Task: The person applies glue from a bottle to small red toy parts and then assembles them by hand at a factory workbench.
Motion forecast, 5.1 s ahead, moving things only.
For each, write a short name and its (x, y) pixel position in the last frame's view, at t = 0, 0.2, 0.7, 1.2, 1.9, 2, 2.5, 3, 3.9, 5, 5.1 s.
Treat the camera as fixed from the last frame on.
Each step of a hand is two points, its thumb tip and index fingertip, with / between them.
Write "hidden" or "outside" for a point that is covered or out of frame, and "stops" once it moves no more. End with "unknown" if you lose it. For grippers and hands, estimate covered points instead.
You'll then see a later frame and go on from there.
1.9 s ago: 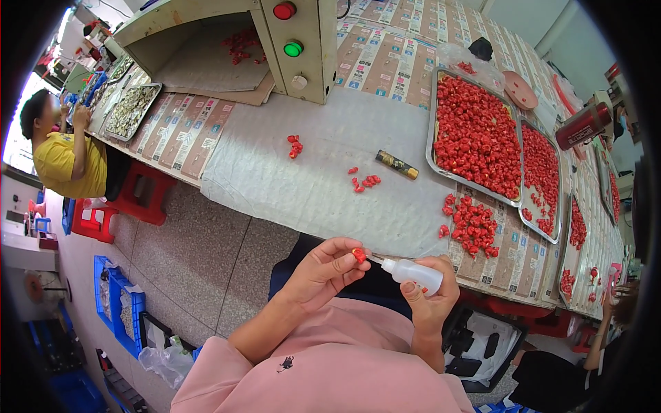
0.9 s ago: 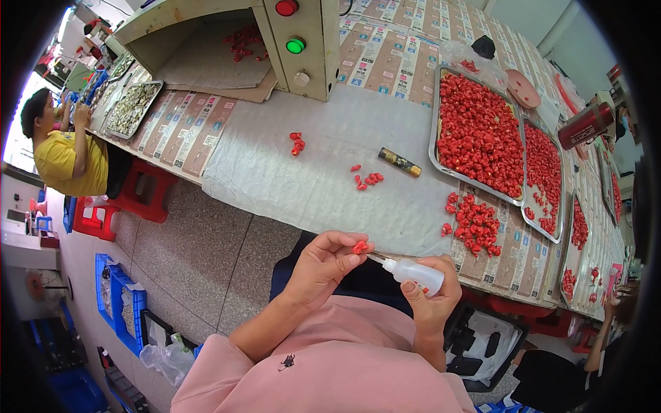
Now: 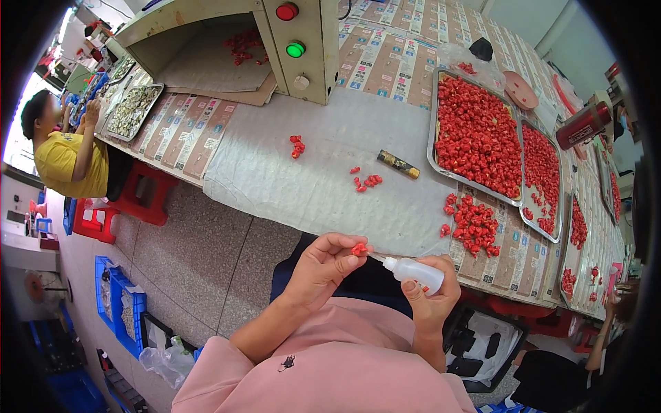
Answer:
white plastic glue bottle: (417, 274) (422, 262) (417, 204) stops
red toy body part: (359, 249) (358, 248) (348, 248) (342, 246) (329, 245) (329, 247) (348, 252) (359, 257) (361, 265) (366, 270) (369, 271)
small red toy piece: (354, 170) (354, 170) (354, 170) (354, 170) (357, 212) (358, 219) (359, 253) (364, 258) (366, 266) (370, 269) (372, 271)
left hand: (354, 260)/(351, 243) (353, 257)/(352, 242) (338, 249)/(350, 240) (331, 247)/(342, 237) (320, 248)/(328, 238) (319, 248)/(328, 238) (342, 258)/(344, 244) (354, 263)/(357, 248) (358, 271)/(362, 258) (364, 276)/(368, 263) (365, 278)/(370, 264)
right hand: (401, 281)/(421, 262) (406, 269)/(425, 253) (408, 214)/(423, 199) (381, 231)/(384, 222) (352, 180)/(346, 174) (349, 206)/(345, 197) (365, 259)/(365, 249) (368, 265)/(371, 255) (370, 272)/(372, 264) (374, 276)/(376, 268) (376, 277)/(379, 268)

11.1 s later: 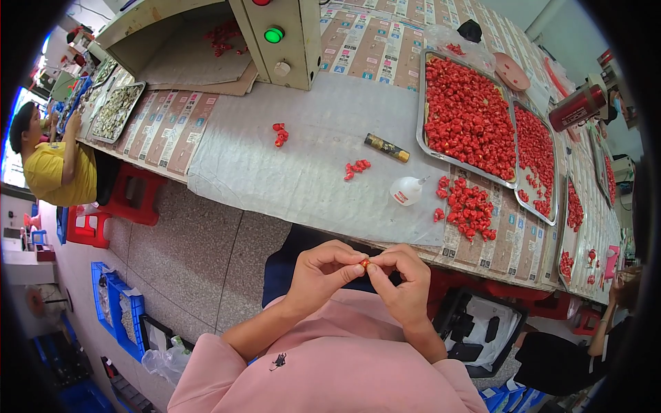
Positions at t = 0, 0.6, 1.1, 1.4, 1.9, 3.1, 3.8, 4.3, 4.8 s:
red toy body part: (364, 263) (364, 264) (368, 265) (368, 261) (369, 263) (372, 263) (376, 269) (379, 268) (382, 265)
small red toy piece: (367, 263) (367, 265) (371, 265) (374, 264) (375, 265) (378, 264) (379, 270) (382, 269) (386, 266)
left hand: (360, 270)/(364, 260) (360, 271)/(363, 258) (363, 274)/(366, 263) (360, 263)/(367, 251) (360, 262)/(367, 254) (368, 270)/(369, 258) (372, 276)/(374, 265) (376, 274)/(378, 264) (380, 275)/(382, 264)
right hand: (373, 267)/(375, 261) (372, 269)/(376, 262) (374, 269)/(379, 263) (381, 268)/(381, 258) (381, 269)/(383, 260) (381, 268)/(386, 260) (383, 271)/(386, 269) (387, 270)/(390, 267) (389, 269)/(392, 265)

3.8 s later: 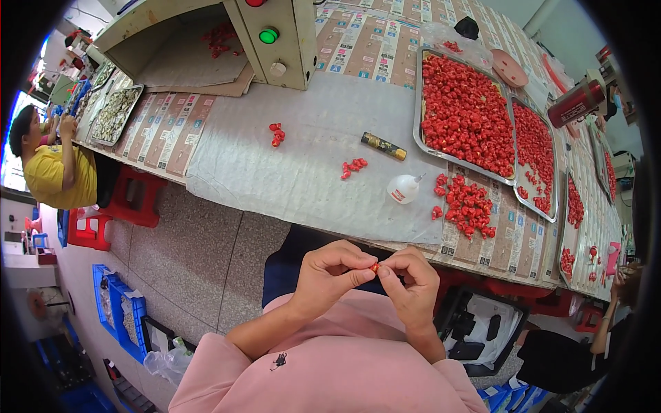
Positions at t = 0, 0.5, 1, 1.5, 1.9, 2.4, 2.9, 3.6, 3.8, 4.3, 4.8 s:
small red toy piece: (377, 268) (380, 268) (384, 264) (386, 265) (383, 264) (379, 263) (383, 263) (380, 269) (382, 268) stops
left hand: (370, 275)/(372, 263) (374, 273)/(376, 263) (378, 274)/(380, 262) (373, 265)/(379, 252) (374, 268)/(378, 252) (368, 266)/(373, 253) (372, 268)/(378, 253) (373, 276)/(379, 262) (377, 275)/(383, 262) stops

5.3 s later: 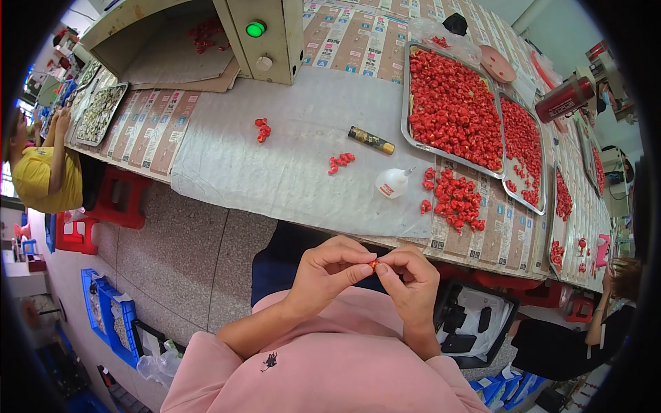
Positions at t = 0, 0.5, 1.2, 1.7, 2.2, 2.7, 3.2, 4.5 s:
left hand: (368, 271)/(374, 257) (369, 270)/(375, 258) (372, 269)/(377, 261) (372, 272)/(376, 262) (366, 264)/(372, 253) (364, 266)/(370, 251) (369, 266)/(375, 250) (272, 161)/(279, 150)
right hand: (379, 267)/(381, 261) (381, 266)/(383, 261) (383, 267)/(387, 261) (382, 267)/(385, 262) (382, 269)/(386, 257) (379, 269)/(384, 260) (380, 265)/(386, 256) (389, 233)/(398, 221)

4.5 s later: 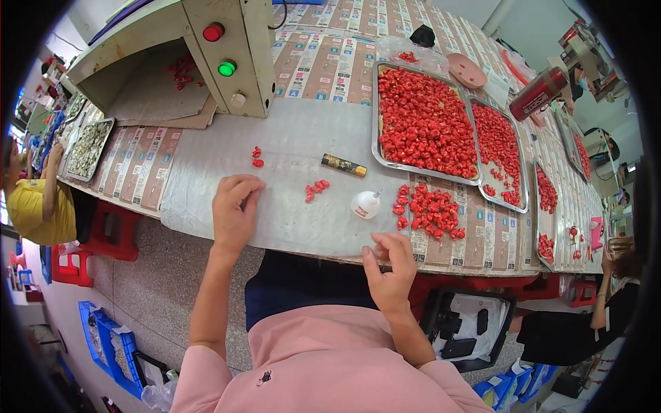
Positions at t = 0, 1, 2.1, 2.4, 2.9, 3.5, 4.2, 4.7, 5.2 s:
white plastic glue bottle: (365, 204) (365, 204) (376, 262) (388, 262) (401, 278) (391, 282) stops
red toy body part: hidden (299, 248) (322, 263) (324, 257) (329, 264) (329, 262) (329, 261) (329, 261) hidden
left hand: (252, 193)/(257, 183) (296, 255)/(297, 237) (327, 274)/(324, 256) (324, 263)/(325, 249) (325, 269)/(327, 255) (325, 270)/(327, 254) unknown
right hand: (369, 252)/(376, 239) (356, 222)/(389, 192) (364, 272)/(384, 238) (375, 277)/(397, 248) (389, 291)/(405, 265) (375, 291)/(397, 268) stops

